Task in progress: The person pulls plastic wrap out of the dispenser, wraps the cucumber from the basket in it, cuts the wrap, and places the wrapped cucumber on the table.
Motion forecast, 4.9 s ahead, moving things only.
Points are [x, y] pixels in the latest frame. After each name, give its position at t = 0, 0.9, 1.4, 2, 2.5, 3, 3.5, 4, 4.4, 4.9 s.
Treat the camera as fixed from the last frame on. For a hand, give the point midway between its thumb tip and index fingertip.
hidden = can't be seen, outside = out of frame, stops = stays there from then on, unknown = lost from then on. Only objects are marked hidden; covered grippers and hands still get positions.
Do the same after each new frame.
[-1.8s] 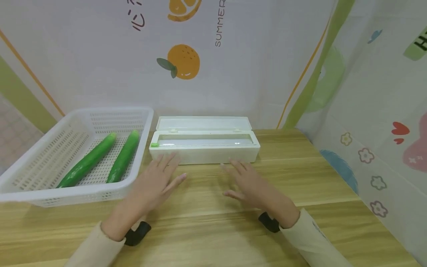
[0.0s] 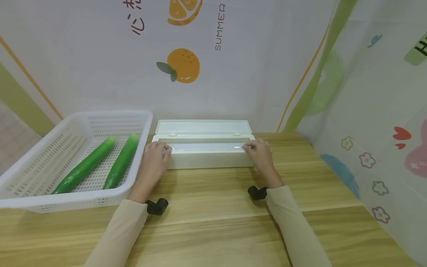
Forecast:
clear plastic wrap: [206, 147] [206, 147] [207, 147] [206, 143] [207, 145] [207, 145] [207, 146] [207, 141] [208, 140] [208, 136]
left hand: [166, 150] [166, 149] [167, 146] [165, 141] [170, 144] [167, 144] [165, 141] [164, 139] [165, 136] [163, 129]
right hand: [240, 147] [242, 147] [241, 145] [243, 139] [244, 139] [244, 139] [242, 143] [242, 136] [244, 134] [244, 124]

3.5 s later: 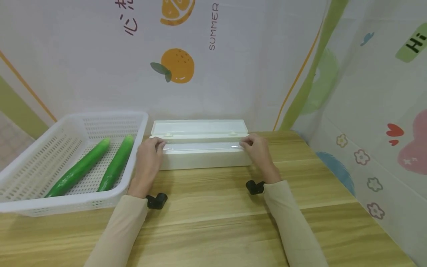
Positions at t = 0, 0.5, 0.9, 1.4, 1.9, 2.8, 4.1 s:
clear plastic wrap: [203, 145] [203, 141] [204, 140] [203, 136] [202, 131] [202, 113] [207, 101]
left hand: [161, 142] [159, 139] [160, 136] [158, 130] [156, 121] [149, 85] [150, 51]
right hand: [237, 142] [238, 136] [239, 133] [240, 124] [239, 117] [247, 89] [264, 66]

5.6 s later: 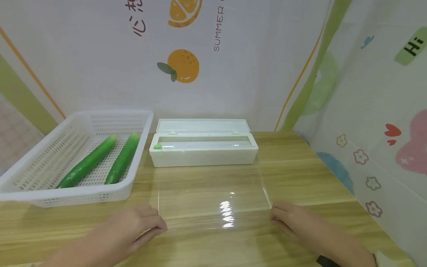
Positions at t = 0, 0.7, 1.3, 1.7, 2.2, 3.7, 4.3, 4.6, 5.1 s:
left hand: [162, 234] [161, 245] [160, 247] [160, 250] [157, 258] [107, 175] [108, 173] [110, 174] unknown
right hand: [269, 225] [259, 233] [260, 237] [264, 244] [266, 248] [127, 196] [119, 198] stops

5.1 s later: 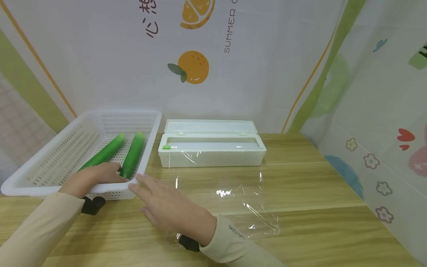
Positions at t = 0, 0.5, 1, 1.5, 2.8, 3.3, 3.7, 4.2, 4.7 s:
green cucumber: [132, 158] [130, 159] [126, 149] [114, 132] [221, 207] [221, 217] stops
right hand: [132, 198] [131, 197] [132, 198] [133, 199] [252, 211] [252, 218] [256, 222] [240, 237] [237, 232]

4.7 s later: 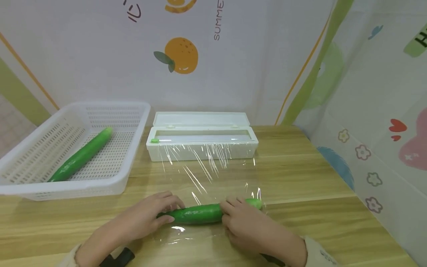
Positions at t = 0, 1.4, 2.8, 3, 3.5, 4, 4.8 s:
clear plastic wrap: [206, 188] [205, 182] [207, 182] [206, 181] [205, 180] stops
green cucumber: [210, 214] [205, 206] [207, 212] [206, 212] [208, 209] [207, 209] [204, 205]
left hand: [176, 215] [167, 205] [171, 208] [169, 208] [172, 216] [172, 215] [169, 213]
right hand: [227, 227] [248, 207] [239, 197] [239, 196] [241, 184] [230, 224] [223, 204]

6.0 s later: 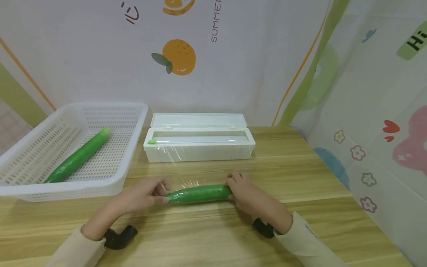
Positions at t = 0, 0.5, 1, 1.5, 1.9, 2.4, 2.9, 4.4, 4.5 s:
clear plastic wrap: [201, 172] [200, 170] [200, 169] [200, 168] [200, 167] [200, 166] [200, 166] [199, 162] [198, 162]
green cucumber: [201, 194] [200, 190] [200, 186] [201, 185] [200, 183] [200, 180] [200, 177] [197, 172] [197, 172]
left hand: [166, 198] [166, 191] [170, 183] [174, 186] [173, 185] [171, 181] [168, 178] [165, 169] [164, 166]
right hand: [224, 191] [223, 188] [224, 186] [223, 182] [224, 179] [225, 177] [223, 175] [218, 170] [218, 171]

